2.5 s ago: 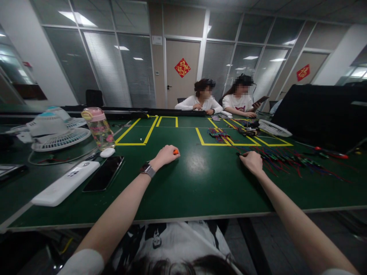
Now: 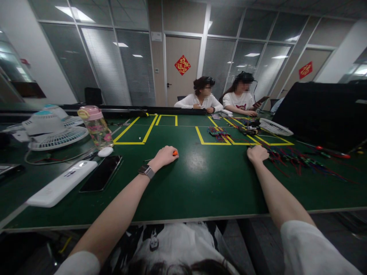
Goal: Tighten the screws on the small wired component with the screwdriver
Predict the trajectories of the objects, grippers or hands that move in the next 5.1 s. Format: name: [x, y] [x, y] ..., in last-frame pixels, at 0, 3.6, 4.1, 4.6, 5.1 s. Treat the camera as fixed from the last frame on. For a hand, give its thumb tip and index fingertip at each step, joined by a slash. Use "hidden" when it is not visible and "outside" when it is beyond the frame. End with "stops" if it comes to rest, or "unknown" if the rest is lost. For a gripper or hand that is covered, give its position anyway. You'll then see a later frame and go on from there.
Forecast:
orange-handled screwdriver: [175, 154] [170, 149] [175, 145] [178, 147] [178, 147]
left hand: [179, 156]/[177, 158] [175, 153]/[184, 161] [178, 131]/[179, 138] [181, 133]/[181, 139] [181, 133]/[181, 139]
right hand: [250, 148]/[255, 151] [181, 170]/[177, 172] [182, 170]/[179, 169] stops

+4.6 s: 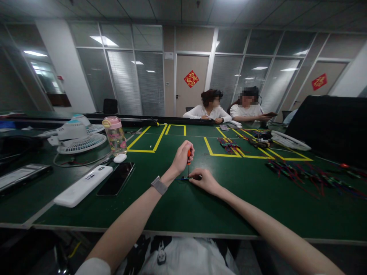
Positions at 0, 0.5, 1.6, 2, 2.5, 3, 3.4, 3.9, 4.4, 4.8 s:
left hand: [192, 144]/[192, 150] [192, 144]/[192, 150] [197, 150]/[202, 149] [199, 151]/[204, 151] [200, 151]/[203, 149] [200, 151]/[200, 149] [195, 148]/[200, 144] [193, 147]/[199, 144] [194, 148]/[201, 143] [197, 152]/[201, 148]

